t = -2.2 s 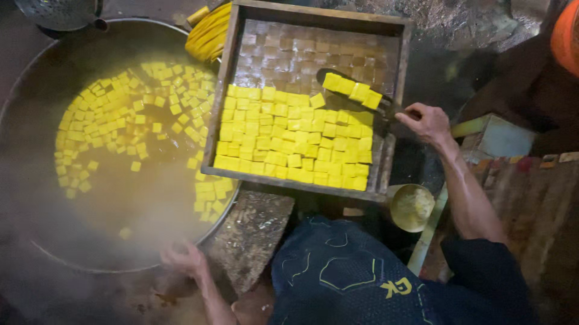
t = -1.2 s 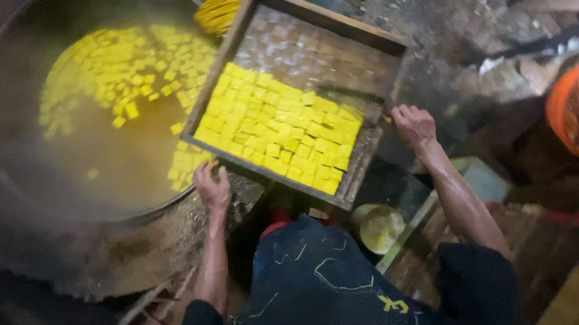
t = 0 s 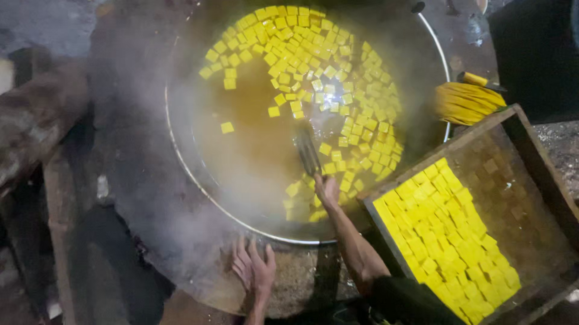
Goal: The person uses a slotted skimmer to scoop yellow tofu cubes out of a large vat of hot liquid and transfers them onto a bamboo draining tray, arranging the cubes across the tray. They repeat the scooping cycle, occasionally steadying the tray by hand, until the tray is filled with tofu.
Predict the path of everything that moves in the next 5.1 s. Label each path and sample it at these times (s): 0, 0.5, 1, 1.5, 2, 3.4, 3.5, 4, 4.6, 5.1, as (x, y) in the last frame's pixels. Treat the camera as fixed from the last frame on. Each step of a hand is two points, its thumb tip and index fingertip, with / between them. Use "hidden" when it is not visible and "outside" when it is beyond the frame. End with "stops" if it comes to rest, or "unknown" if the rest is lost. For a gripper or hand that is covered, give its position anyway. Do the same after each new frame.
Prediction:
slotted metal skimmer: (309, 157) (317, 144) (333, 126) (315, 119) (282, 94) (357, 74) (362, 60) (422, 112) (492, 201) (498, 207)
scoop of yellow tofu cubes: hidden (320, 119) (334, 116) (318, 112) (280, 88) (364, 54) (368, 41) (427, 88) (500, 187) (481, 196)
left hand: (268, 247)/(251, 238) (271, 252)/(255, 241) (269, 252)/(254, 241) (269, 251)/(254, 240) (268, 249)/(254, 240) (267, 246)/(253, 236) (267, 244)/(253, 235) (265, 245)/(251, 236) (339, 273)/(333, 261) (305, 288)/(295, 280)
right hand: (312, 169)/(316, 180) (320, 171)/(321, 173) (333, 137)/(335, 146) (321, 148)/(322, 152) (291, 114)/(290, 116) (358, 92)/(357, 96) (362, 89)/(359, 93) (436, 151)/(428, 152) (506, 230)/(510, 228) (497, 241)/(507, 238)

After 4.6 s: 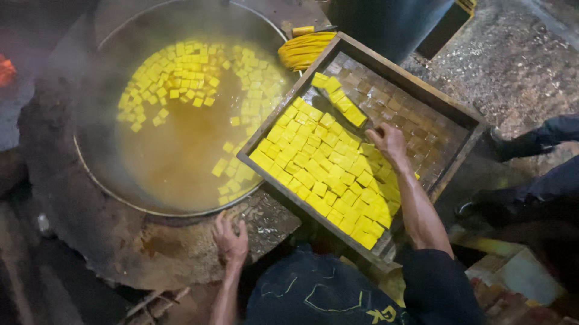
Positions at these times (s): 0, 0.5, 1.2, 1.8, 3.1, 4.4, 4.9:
slotted metal skimmer: (346, 113) (350, 116) (280, 78) (182, 140) (157, 133) (406, 153) (418, 153)
scoop of yellow tofu cubes: (339, 98) (332, 113) hidden hidden hidden hidden hidden
scoop of yellow tofu cubes: hidden hidden hidden hidden (140, 131) (400, 141) (395, 154)
left hand: (242, 223)/(234, 214) (227, 249)/(217, 245) (200, 235)/(188, 232) (185, 225)/(168, 224) (179, 225)/(165, 224) (184, 226)/(175, 225) (206, 237)/(202, 234)
right hand: (366, 131)/(375, 129) (366, 143)/(373, 138) (295, 141)/(294, 147) (186, 145)/(199, 158) (169, 138)/(178, 135) (429, 177)/(438, 175) (441, 185)/(451, 182)

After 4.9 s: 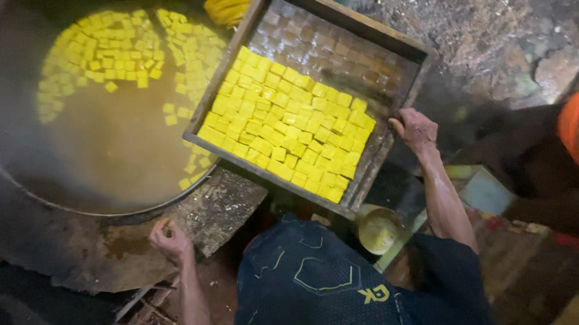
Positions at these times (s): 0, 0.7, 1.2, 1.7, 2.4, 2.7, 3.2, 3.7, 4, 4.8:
slotted metal skimmer: (366, 93) (372, 133) (400, 218) (316, 131) (156, 113) (129, 71) (273, 63) (402, 134) (424, 133) (406, 238)
scoop of yellow tofu cubes: hidden hidden hidden hidden hidden (116, 47) (259, 25) (391, 94) (395, 101) (396, 97)
left hand: (171, 223)/(166, 220) (271, 136)/(260, 119) (335, 102)/(325, 70) (200, 135)/(186, 123) (168, 199)/(156, 198) (168, 200)/(158, 200) (168, 199)/(156, 198) (170, 163)/(163, 158) (226, 147)/(222, 142) (392, 111)/(395, 102)
right hand: (391, 122)/(401, 117) (391, 166)/(392, 173) (396, 254)/(390, 258) (325, 169)/(325, 175) (159, 122)/(167, 134) (142, 92)/(147, 96) (293, 112)/(296, 112) (402, 167)/(411, 173) (421, 167)/(433, 173) (403, 250)/(395, 259)

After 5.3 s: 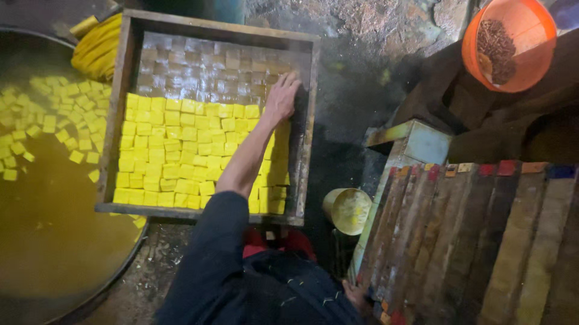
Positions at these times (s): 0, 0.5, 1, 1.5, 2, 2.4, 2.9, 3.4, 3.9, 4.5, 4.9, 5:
slotted metal skimmer: (341, 262) (354, 254) (394, 191) (83, 145) (103, 197) (115, 192) (37, 136) (97, 82) (171, 85) (197, 75) (227, 88) (242, 93)
scoop of yellow tofu cubes: hidden hidden hidden hidden hidden hidden (16, 124) (73, 74) (146, 76) (131, 90) stops
left hand: (294, 101)/(303, 78) (268, 99)/(263, 84) (208, 184)/(199, 170) (67, 307)/(40, 315) (85, 304)/(61, 311) (89, 303)/(66, 310) (90, 303)/(65, 309) (84, 300)/(60, 307) (92, 296)/(68, 304) outside (108, 204)/(78, 197) (120, 172)/(92, 162)
right hand: (339, 268)/(331, 275) (354, 264)/(350, 279) (382, 213)/(371, 226) (141, 188)/(143, 186) (112, 211)/(123, 226) (104, 199)/(130, 199) (46, 162)/(66, 162) (144, 123)/(154, 121) (202, 96)/(217, 95) (230, 98)/(235, 88) (262, 113)/(274, 106) (275, 123)/(284, 114)

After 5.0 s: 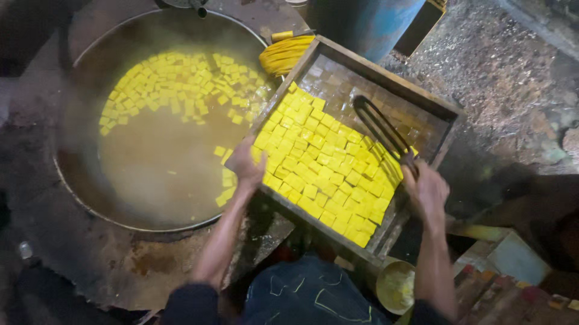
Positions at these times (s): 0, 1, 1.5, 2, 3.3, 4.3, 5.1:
slotted metal skimmer: (386, 135) (439, 216) (467, 259) (217, 127) (158, 119) (210, 106) (362, 119)
scoop of yellow tofu cubes: (307, 97) (318, 104) (308, 99) (308, 99) hidden hidden hidden
scoop of yellow tofu cubes: hidden hidden hidden hidden (141, 109) (207, 101) (357, 115)
left hand: (265, 151)/(253, 136) (310, 87)/(314, 82) (226, 174)/(222, 161) (159, 230)/(141, 227) (175, 237)/(157, 236) (171, 236)/(154, 233) (179, 228)/(169, 225)

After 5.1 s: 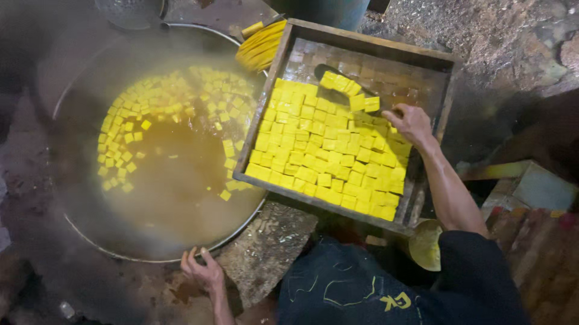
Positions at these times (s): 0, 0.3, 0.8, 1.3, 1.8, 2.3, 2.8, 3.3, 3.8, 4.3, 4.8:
slotted metal skimmer: (355, 93) (365, 89) (404, 94) (408, 109) (418, 97) (396, 98) (231, 137) (208, 155) (194, 96) (355, 104) (427, 105)
scoop of yellow tofu cubes: (349, 91) (353, 99) (360, 99) (360, 99) (360, 99) hidden hidden hidden hidden hidden hidden
scoop of yellow tofu cubes: hidden hidden hidden hidden hidden hidden hidden hidden (193, 69) (337, 81) (391, 105)
left hand: (204, 250)/(193, 249) (219, 247)/(208, 246) (239, 226)/(231, 223) (268, 198)/(261, 194) (261, 217)/(256, 213) (254, 222)/(247, 218) (206, 258)/(192, 259) (209, 255)/(193, 256) (210, 255)/(196, 256) (202, 249)/(192, 252) (240, 232)/(229, 229)
right hand: (382, 113)/(391, 111) (389, 113)/(399, 107) (427, 120)/(439, 117) (435, 132)/(448, 127) (445, 125)/(458, 122) (422, 127)/(434, 123) (259, 163)/(261, 168) (211, 162)/(216, 174) (202, 116)/(207, 125) (382, 134)/(384, 137) (453, 131)/(465, 128)

